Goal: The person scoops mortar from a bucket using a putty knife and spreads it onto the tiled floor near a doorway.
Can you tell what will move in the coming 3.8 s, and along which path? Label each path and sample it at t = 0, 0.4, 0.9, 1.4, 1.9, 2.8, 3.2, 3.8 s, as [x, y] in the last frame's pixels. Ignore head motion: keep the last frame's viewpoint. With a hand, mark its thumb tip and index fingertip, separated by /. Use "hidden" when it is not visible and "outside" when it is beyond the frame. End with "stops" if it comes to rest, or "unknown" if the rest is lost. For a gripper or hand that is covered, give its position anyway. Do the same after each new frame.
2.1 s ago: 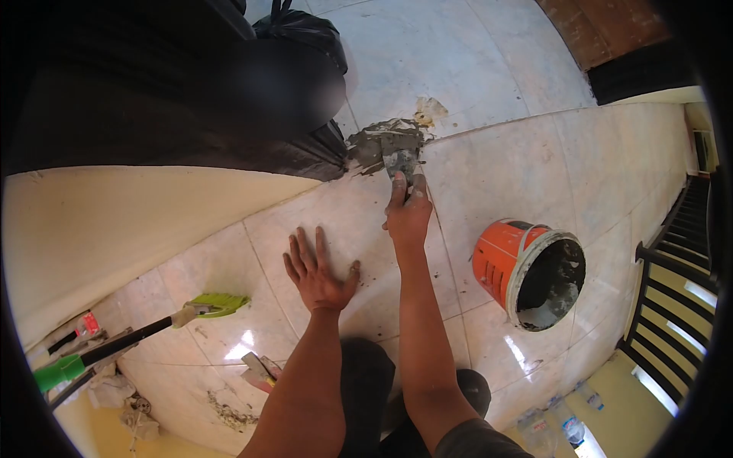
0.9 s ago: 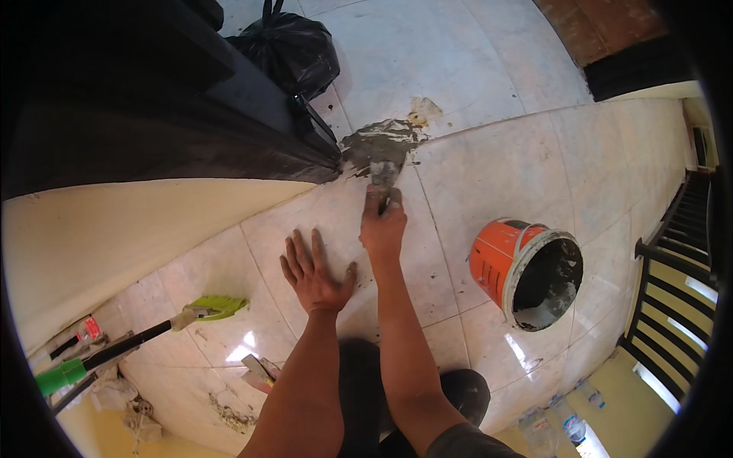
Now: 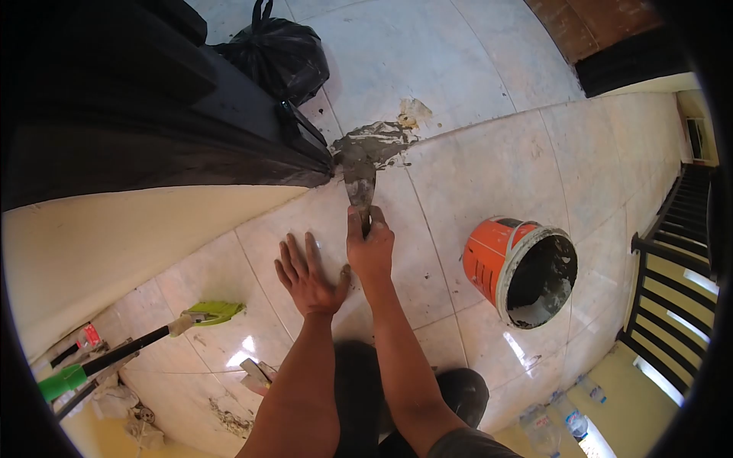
right hand: [352, 211]/[359, 215] [381, 213]/[403, 198] [370, 213]/[386, 200] [365, 211]/[389, 201] [384, 208]/[403, 193] [362, 202]/[378, 205] [363, 207]/[379, 210] [363, 190]/[375, 188]

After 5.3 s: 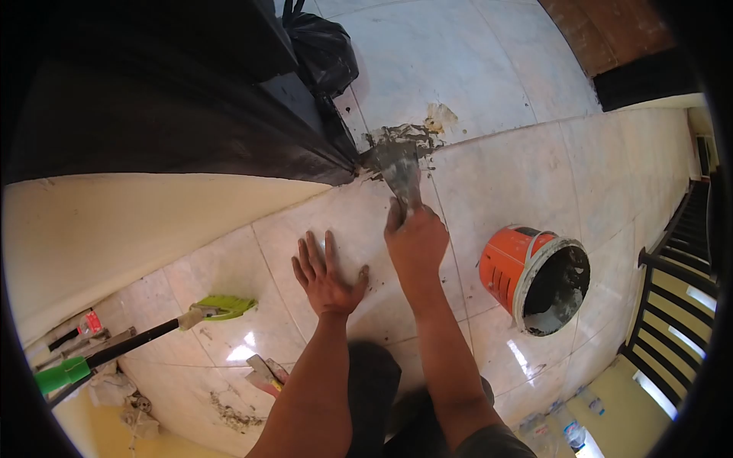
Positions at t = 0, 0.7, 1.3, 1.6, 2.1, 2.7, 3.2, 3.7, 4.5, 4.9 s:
right hand: [393, 203]/[407, 191] [386, 207]/[398, 184] [397, 208]/[405, 200] [385, 212]/[395, 189] [396, 206]/[407, 195] [446, 372]/[472, 346] [578, 348]/[579, 334] [530, 378]/[544, 346] [505, 401]/[518, 377] [498, 395]/[518, 375]

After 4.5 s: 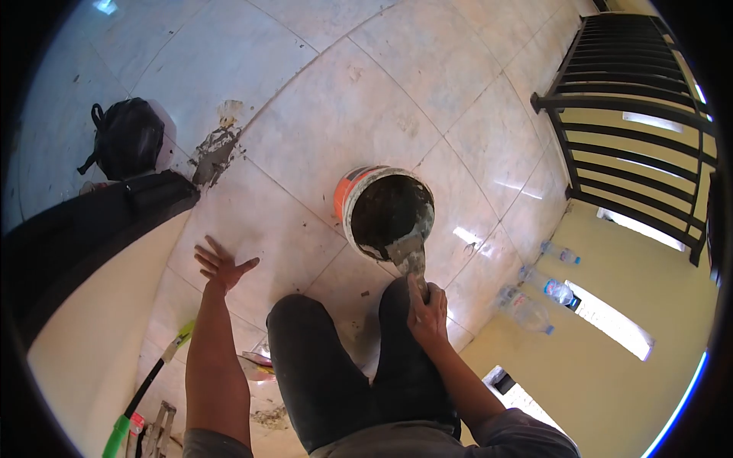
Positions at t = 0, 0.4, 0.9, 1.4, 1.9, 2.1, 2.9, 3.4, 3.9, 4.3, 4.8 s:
left hand: [257, 262]/[204, 238] [303, 269]/[243, 233] [392, 259]/[342, 222] [400, 266]/[349, 223] [403, 269]/[349, 224] [401, 268]/[349, 223] [399, 269]/[348, 223] [294, 246]/[236, 219] [271, 237]/[230, 214] [271, 238]/[231, 214] unknown
right hand: [415, 300]/[409, 276] [409, 297]/[407, 274] [422, 318]/[421, 299] [436, 266]/[425, 261] [472, 293]/[479, 262] [470, 247]/[464, 229] [412, 280]/[414, 267] [359, 272]/[348, 272] [242, 186]/[243, 172] [235, 186]/[233, 173] [243, 157]/[241, 144]

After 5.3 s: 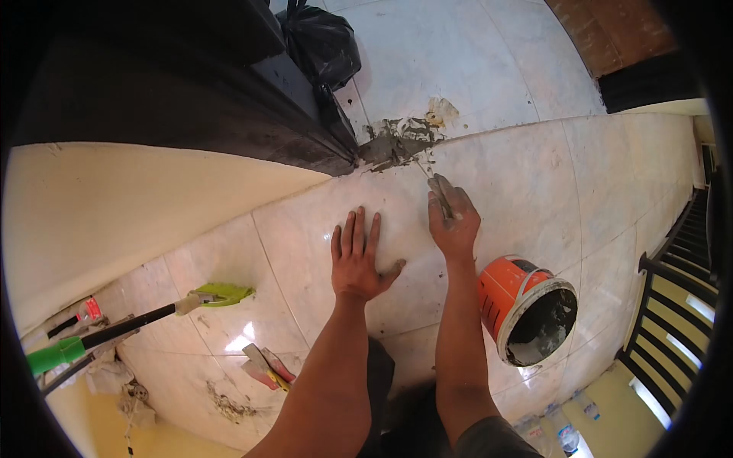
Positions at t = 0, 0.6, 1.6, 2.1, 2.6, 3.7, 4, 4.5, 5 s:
right hand: [432, 196]/[438, 175] [430, 196]/[430, 182] [432, 193]/[432, 181] [429, 194]/[431, 181] [429, 184]/[424, 188] [424, 189]/[421, 195] [431, 189]/[422, 200] [419, 185]/[419, 195] [442, 191]/[431, 202]

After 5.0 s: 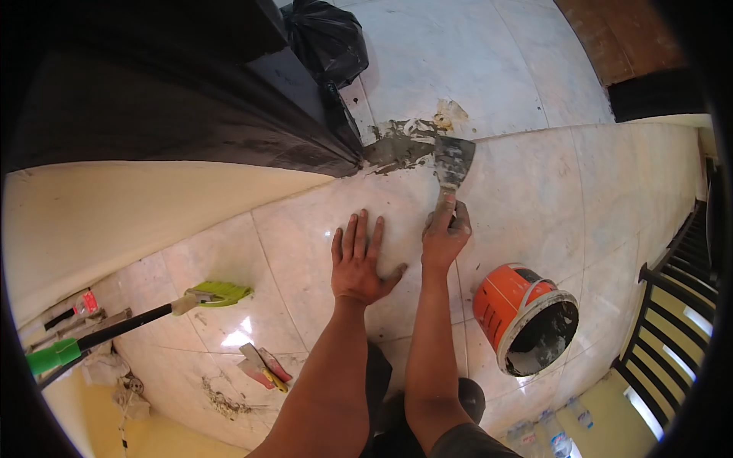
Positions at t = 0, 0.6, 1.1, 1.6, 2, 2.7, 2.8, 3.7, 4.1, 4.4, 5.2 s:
right hand: [448, 196]/[436, 207] [438, 196]/[425, 212] [415, 181]/[412, 193] [464, 187]/[462, 201] [447, 186]/[447, 195] [444, 187]/[447, 195] [452, 189]/[453, 198] [424, 194]/[424, 200] [440, 198]/[439, 206] [406, 191]/[407, 198] [450, 200]/[441, 208]

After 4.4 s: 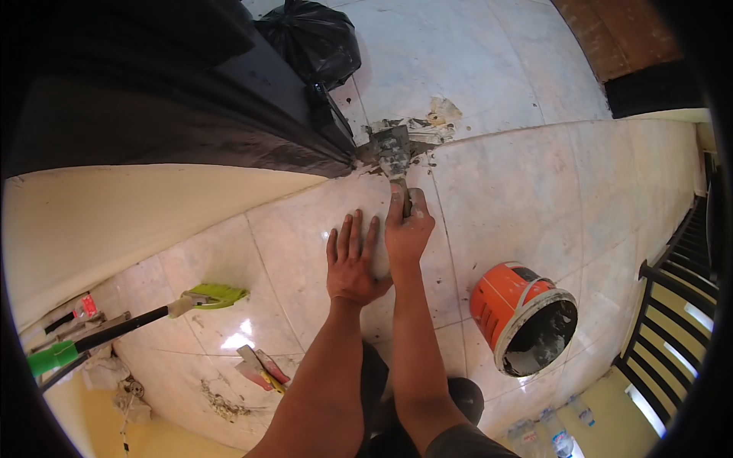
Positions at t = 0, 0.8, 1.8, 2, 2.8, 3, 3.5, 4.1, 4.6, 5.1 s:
right hand: [400, 190]/[401, 197] [445, 199]/[436, 207] [416, 214]/[426, 203] [422, 229]/[426, 219] [505, 385]/[524, 379] [513, 393]/[534, 386] [528, 396]/[547, 389] [520, 380]/[536, 372] [518, 388]/[531, 381] [539, 397]/[566, 380]

